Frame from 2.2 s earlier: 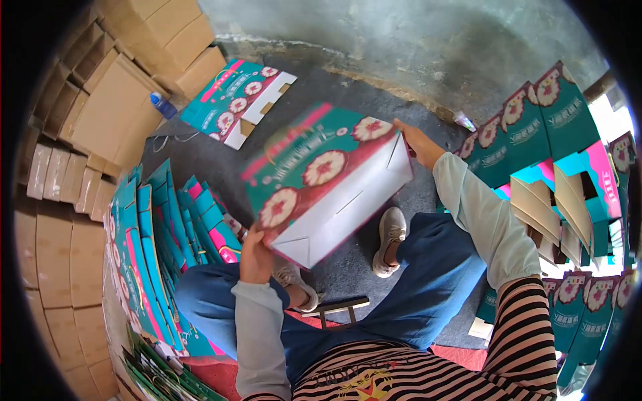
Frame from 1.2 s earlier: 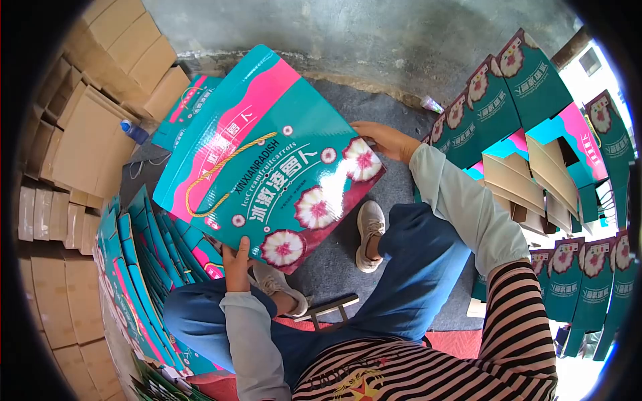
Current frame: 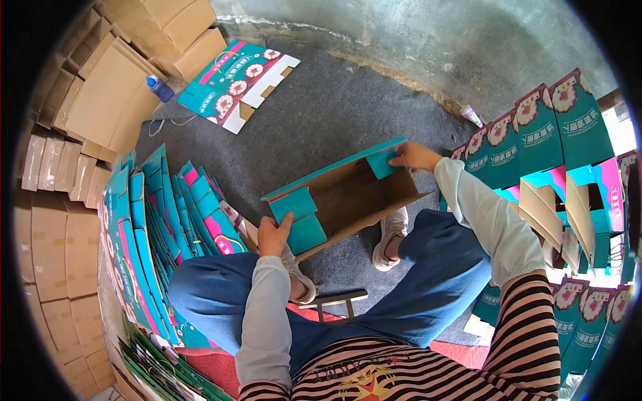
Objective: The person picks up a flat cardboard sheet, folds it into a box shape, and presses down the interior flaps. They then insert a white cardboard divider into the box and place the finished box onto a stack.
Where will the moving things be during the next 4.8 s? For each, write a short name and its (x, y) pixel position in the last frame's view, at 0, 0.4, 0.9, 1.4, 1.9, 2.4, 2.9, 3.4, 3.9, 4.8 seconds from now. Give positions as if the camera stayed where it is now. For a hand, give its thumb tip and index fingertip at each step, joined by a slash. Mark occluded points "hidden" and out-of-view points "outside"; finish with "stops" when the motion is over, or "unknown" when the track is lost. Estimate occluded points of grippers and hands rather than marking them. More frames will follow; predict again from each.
teal and pink cardboard gift box: (341, 200) (345, 201) (338, 209) (338, 202) (339, 204) (346, 201) (345, 201) (346, 198) (545, 119) hidden
left hand: (289, 214)/(275, 227) (312, 221)/(294, 217) (270, 240)/(273, 234) (295, 226)/(288, 219) (306, 230)/(292, 221) (304, 227)/(288, 223) (303, 227)/(287, 223) (291, 222)/(283, 218) (302, 121)/(288, 102) unknown
right hand: (389, 164)/(396, 161) (394, 150)/(396, 131) (370, 188)/(366, 158) (374, 188)/(360, 160) (373, 186)/(362, 160) (401, 154)/(411, 149) (394, 191)/(407, 182) (388, 174)/(401, 176) (623, 146)/(617, 145) unknown

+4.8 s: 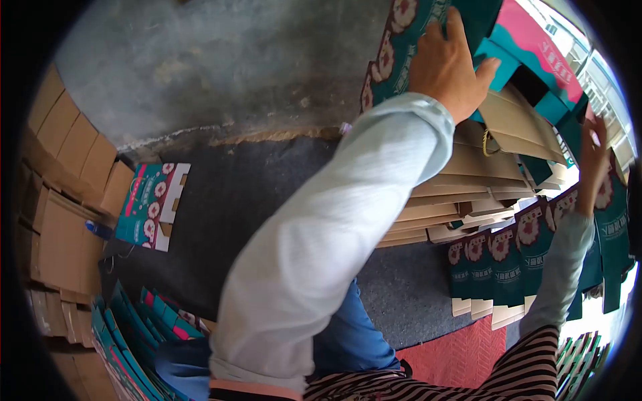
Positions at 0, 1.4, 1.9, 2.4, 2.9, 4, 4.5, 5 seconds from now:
teal and pink cardboard gift box: hidden hidden hidden hidden hidden (104, 348) (116, 375) (112, 384)
stack of assembled teal gift boxes: (431, 150) (419, 145) (418, 146) (423, 149) (447, 154) (468, 162) stops
left hand: (486, 60)/(449, 15) (351, 271)/(355, 260) (353, 274)/(357, 256) (368, 265)/(372, 248) (383, 256)/(389, 239) (284, 311)/(242, 273) (142, 373)/(132, 376) (126, 376)/(127, 378)
right hand: (586, 124)/(594, 116) (349, 213)/(350, 211) (353, 205)/(355, 200) (371, 200)/(374, 198) (404, 195)/(405, 192) (301, 229)/(296, 221) (245, 292)/(235, 277) (238, 304)/(226, 290)

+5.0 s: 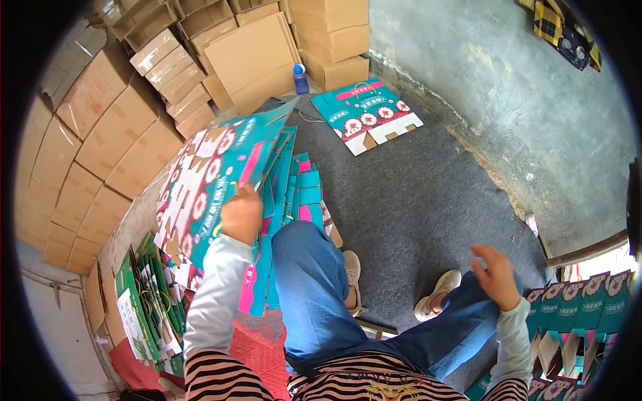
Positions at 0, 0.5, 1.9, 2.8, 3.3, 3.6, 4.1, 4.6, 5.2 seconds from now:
teal and pink cardboard gift box: (216, 180) (324, 231) (442, 259) (457, 248) (447, 256) (443, 246) (442, 255) (458, 253) (445, 254)
left hand: (247, 194)/(246, 196) (370, 285)/(353, 256) (437, 220)/(442, 219) (434, 237)/(445, 203) (430, 249)/(440, 221) (430, 251)/(441, 224) (423, 260)/(434, 236) (430, 294)/(436, 273) (428, 299)/(430, 273)
right hand: (473, 264)/(474, 248) (394, 241)/(384, 226) (467, 281)/(464, 241) (496, 222)/(493, 212) (486, 214)/(485, 209) (489, 193)/(487, 192) (450, 244)/(454, 236) (483, 203)/(491, 194) (458, 220)/(467, 203)

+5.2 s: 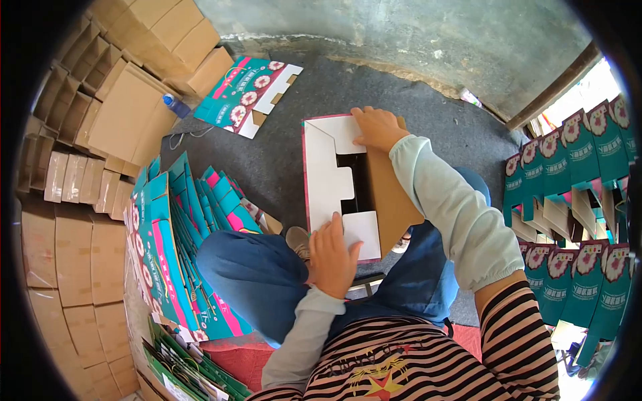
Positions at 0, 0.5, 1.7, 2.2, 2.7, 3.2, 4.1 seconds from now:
teal and pink cardboard gift box: (353, 188) (358, 182) (338, 175) (335, 180) (346, 183) (332, 173) (346, 181)
left hand: (361, 245)/(343, 220) (374, 243)/(368, 218) (339, 225)/(327, 197) (330, 217)/(310, 194) (272, 196)/(287, 192) (252, 211)/(263, 203) (278, 180)/(274, 179)
right hand: (357, 142)/(358, 119) (372, 136)/(380, 115) (385, 191)/(370, 164) (379, 180)/(381, 159) (399, 111)/(387, 130) (409, 129)/(400, 142) (389, 136)/(391, 127)

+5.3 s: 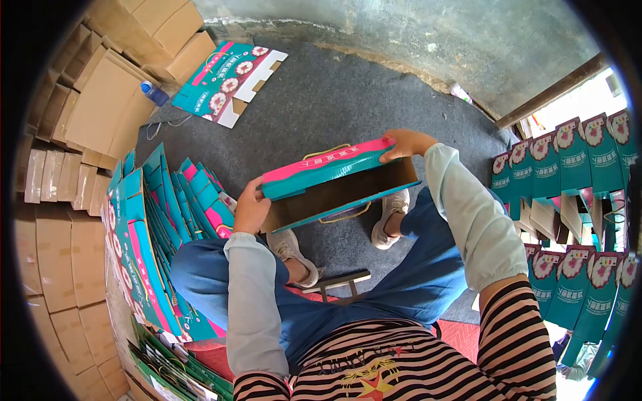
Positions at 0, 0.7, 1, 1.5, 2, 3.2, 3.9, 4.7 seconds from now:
teal and pink cardboard gift box: (339, 182) (331, 187) (332, 187) (334, 184) (339, 184) (344, 168) (457, 131) (477, 154)
left hand: (266, 198)/(260, 179) (274, 196)/(271, 194) (290, 205)/(282, 195) (292, 205)/(279, 194) (292, 206)/(279, 194) (277, 186)/(266, 188) (408, 136)/(401, 118) (436, 172)/(434, 155)
right hand: (382, 162)/(384, 141) (378, 173)/(375, 144) (378, 171)/(374, 143) (376, 165)/(376, 142) (390, 180)/(404, 168) (387, 166)/(397, 151) (478, 167)/(494, 161) (494, 196)/(489, 202)

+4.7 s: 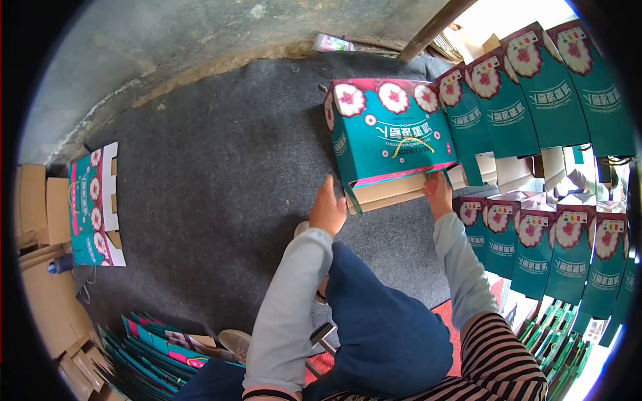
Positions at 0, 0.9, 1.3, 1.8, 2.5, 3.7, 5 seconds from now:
teal and pink cardboard gift box: outside outside outside outside hidden outside (200, 391)
left hand: (342, 199)/(328, 175) outside outside outside outside outside/(169, 393) (211, 380)/(170, 367)
right hand: (438, 171)/(433, 175) (359, 165)/(347, 166) outside/(212, 365) outside unknown

